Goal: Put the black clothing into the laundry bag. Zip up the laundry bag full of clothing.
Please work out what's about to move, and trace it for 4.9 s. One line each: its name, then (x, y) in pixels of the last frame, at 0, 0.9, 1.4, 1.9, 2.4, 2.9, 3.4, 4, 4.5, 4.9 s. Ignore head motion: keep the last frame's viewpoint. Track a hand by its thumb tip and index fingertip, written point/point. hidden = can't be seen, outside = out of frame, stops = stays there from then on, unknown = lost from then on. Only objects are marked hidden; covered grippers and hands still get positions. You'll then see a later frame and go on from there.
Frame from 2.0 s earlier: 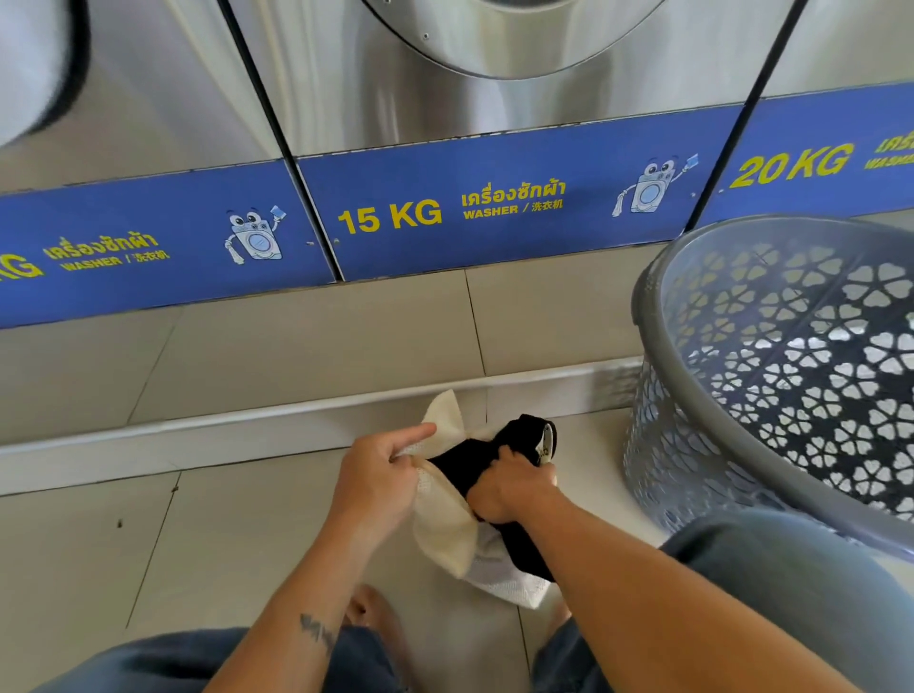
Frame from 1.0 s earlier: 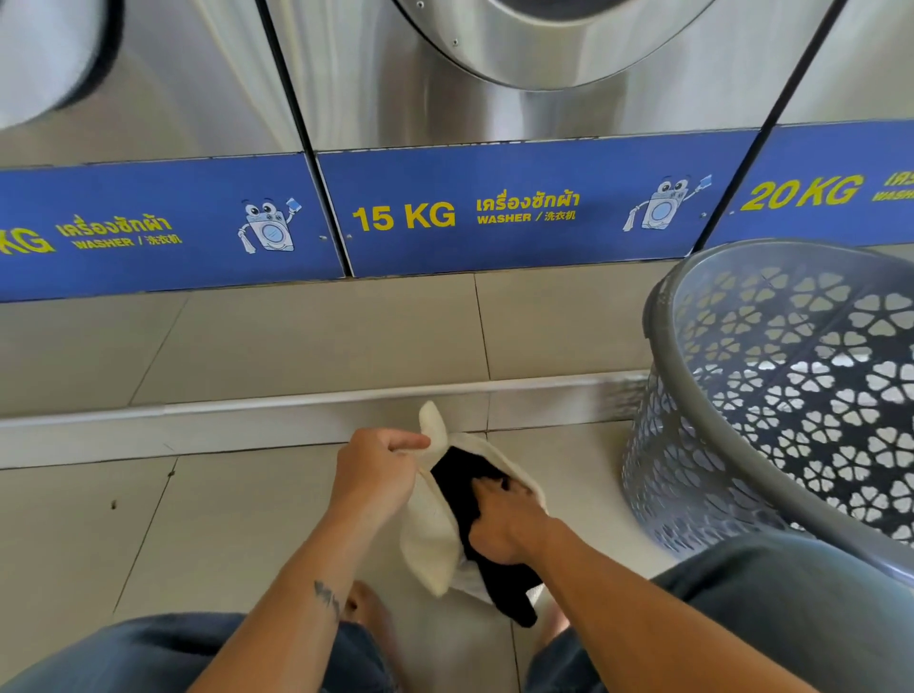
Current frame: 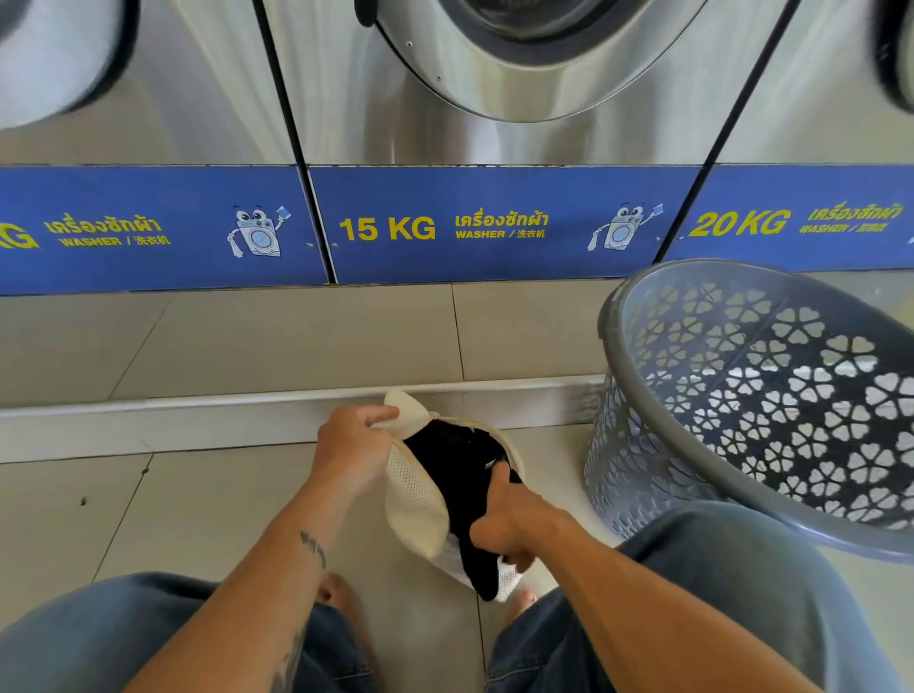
white mesh laundry bag: (431, 512) (451, 506) (451, 509) (454, 507) (443, 512) (440, 521) (427, 563) (421, 543) stops
black clothing: (463, 486) (449, 459) (454, 459) (459, 460) (456, 471) (447, 491) (433, 526) (445, 516) (450, 502) hidden
left hand: (364, 440)/(396, 407) (368, 430)/(400, 404) (375, 436)/(406, 411) (378, 433)/(407, 404) (389, 435)/(418, 411) (396, 448)/(395, 425) (406, 456)/(405, 476) (354, 459)/(355, 466) (412, 482)/(424, 452) (387, 463)/(402, 466)
right hand: (475, 539)/(492, 466) (483, 467)/(477, 476) (465, 505)/(481, 470) (499, 423)/(489, 416) (427, 419)/(406, 425) (429, 434)/(425, 439) (423, 459)/(417, 459) (435, 467)/(431, 466) (449, 467)/(447, 467) (456, 488)/(451, 490)

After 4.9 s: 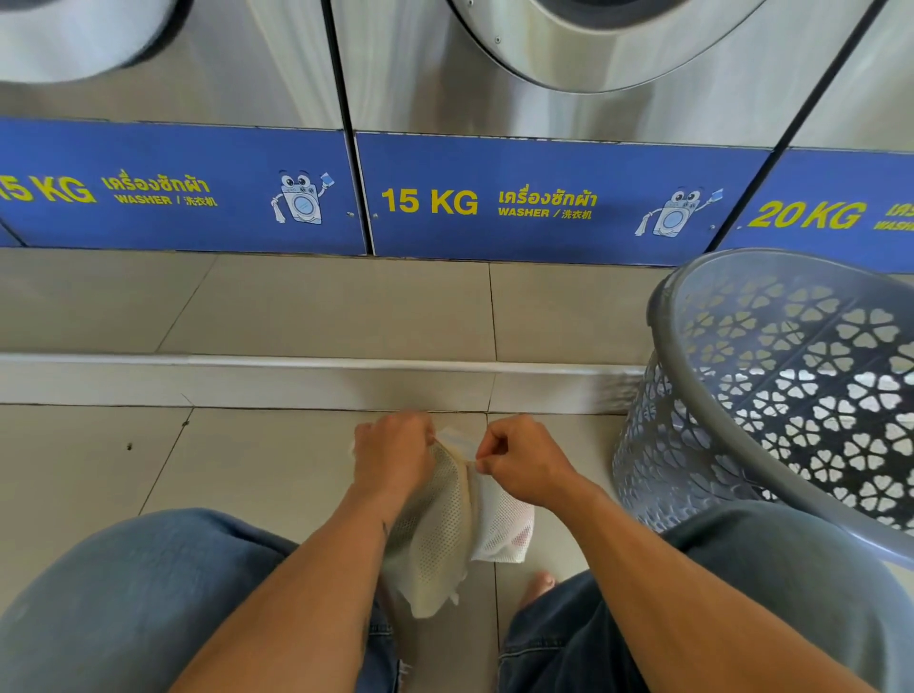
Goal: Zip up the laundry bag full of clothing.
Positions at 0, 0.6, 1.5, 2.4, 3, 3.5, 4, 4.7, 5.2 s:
white mesh laundry bag: (454, 514) (432, 506) (432, 498) (419, 479) stops
left hand: (419, 435)/(433, 440) (456, 477)/(476, 446) (427, 448)/(438, 442) (447, 498)/(464, 506) (470, 512)/(477, 501) (473, 518)/(473, 511) (467, 484)/(473, 499) (457, 468)/(459, 486) (460, 477)/(476, 488)
right hand: (486, 466)/(482, 467) (506, 478)/(499, 477) (498, 493)/(483, 491) (476, 499)/(472, 485) (477, 504)/(469, 505) (474, 498)/(468, 497) (475, 517)/(469, 517) (466, 497)/(464, 511) (473, 497)/(467, 509)

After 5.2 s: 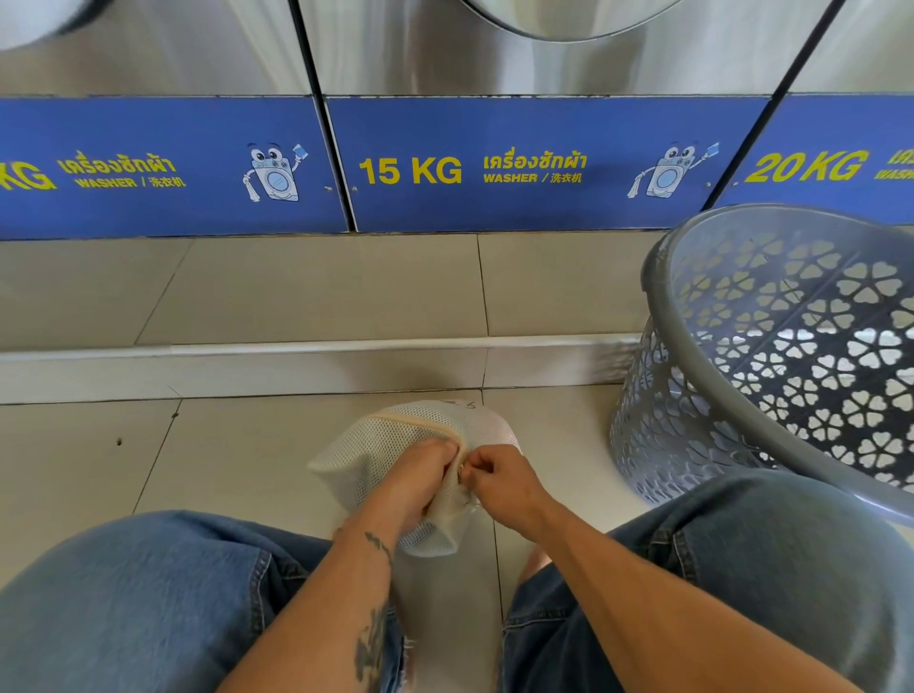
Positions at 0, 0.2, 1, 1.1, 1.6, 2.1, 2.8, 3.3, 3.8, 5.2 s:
white mesh laundry bag: (414, 457) (411, 456) (412, 458) (413, 459) (412, 461) (415, 461) (416, 462) (417, 461) (419, 456) (418, 485)
left hand: (453, 456)/(471, 466) (472, 497)/(467, 464) (471, 493)/(467, 462) (475, 493)/(469, 459) (470, 494)/(459, 451) (469, 446)/(464, 472) (458, 447)/(457, 469) (454, 449)/(456, 468) (428, 421)/(439, 441) (410, 468)/(354, 440)
right hand: (468, 475)/(462, 487) (476, 468)/(463, 474) (475, 469)/(461, 475) (475, 470)/(465, 472) (471, 471)/(461, 477) (471, 487)/(466, 492) (470, 477)/(455, 476) (468, 518)/(460, 499) (471, 498)/(469, 464) (443, 490)/(500, 454)

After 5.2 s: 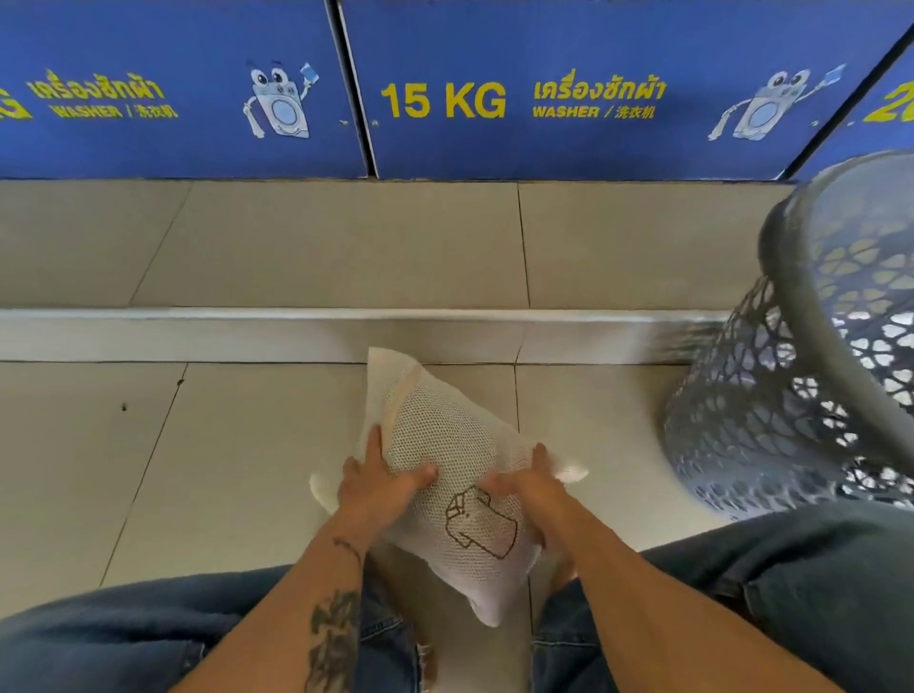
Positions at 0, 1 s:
white mesh laundry bag: (446, 479) (485, 297)
left hand: (438, 462)/(375, 424) (457, 242)/(419, 209)
right hand: (475, 489)/(537, 445) (538, 283)/(592, 263)

